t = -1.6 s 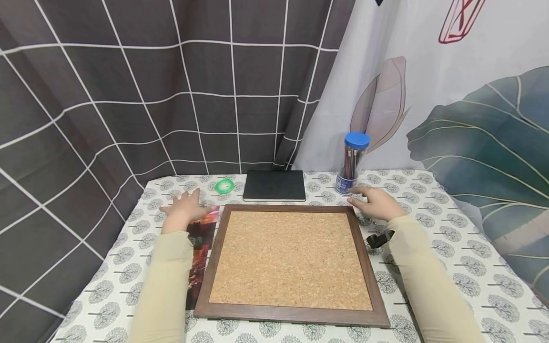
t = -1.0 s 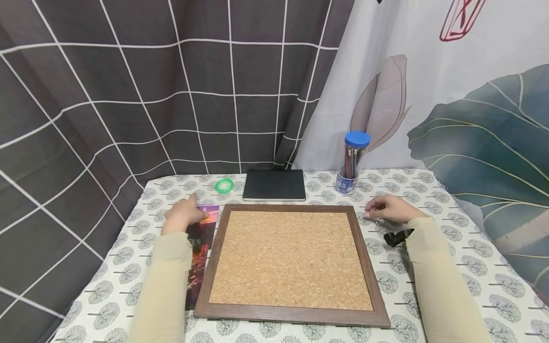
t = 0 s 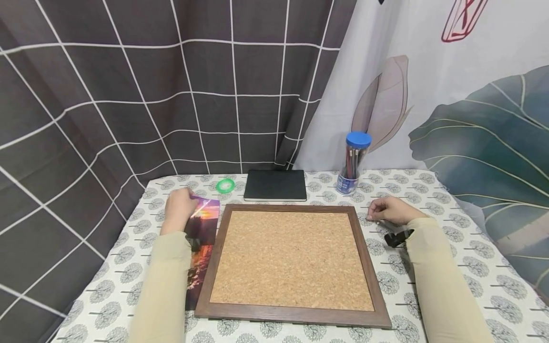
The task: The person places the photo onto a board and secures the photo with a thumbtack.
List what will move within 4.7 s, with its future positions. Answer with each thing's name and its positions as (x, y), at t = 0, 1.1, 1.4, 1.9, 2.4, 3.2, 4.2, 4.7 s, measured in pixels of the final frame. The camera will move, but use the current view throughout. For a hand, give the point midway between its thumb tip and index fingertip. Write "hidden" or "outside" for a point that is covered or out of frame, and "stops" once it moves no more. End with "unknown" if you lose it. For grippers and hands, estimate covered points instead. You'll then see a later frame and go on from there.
purple sunset photo: (202, 220) (234, 198) (252, 218) (254, 229) (253, 236) (252, 241) stops
small thumbtack: (368, 218) (358, 200) (354, 201) (352, 201) (344, 203) (266, 212) (254, 220) (252, 219)
left hand: (196, 201) (220, 181) (242, 197) (247, 207) (248, 218) stops
right hand: (374, 219) (362, 200) (358, 201) (358, 202) (348, 203) (269, 215) (256, 221) (256, 221)

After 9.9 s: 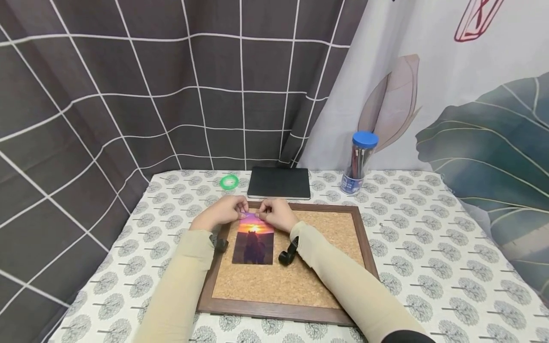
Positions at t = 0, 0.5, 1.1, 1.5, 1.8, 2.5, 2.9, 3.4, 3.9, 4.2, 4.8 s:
purple sunset photo: (254, 238) (276, 240) stops
red autumn stream photo: hidden (193, 271) (193, 271) (193, 271) (189, 271) (191, 265) (234, 229) (301, 226) (306, 234) (304, 237) (303, 238)
left hand: (248, 215) (236, 205) (218, 214) (198, 241) (193, 254) (189, 246) (229, 209) (293, 206) (299, 217) stops
right hand: (261, 216) (261, 215) (260, 216) (260, 216) (260, 215) (260, 215) (266, 204) (337, 193) (386, 211) (387, 222) (384, 225)

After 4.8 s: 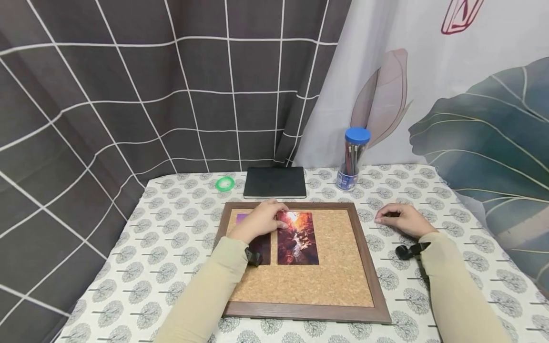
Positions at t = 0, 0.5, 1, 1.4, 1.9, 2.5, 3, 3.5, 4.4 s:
small thumbtack: (376, 221) (364, 207) (303, 204) (295, 215) stops
left hand: (292, 220) (292, 220) (292, 221) (292, 222) (291, 222) (291, 222) (291, 222) (291, 222) (285, 211)
right hand: (380, 220) (368, 207) (307, 204) (298, 217) (297, 218) (297, 217) (299, 214) (299, 215) (302, 205)

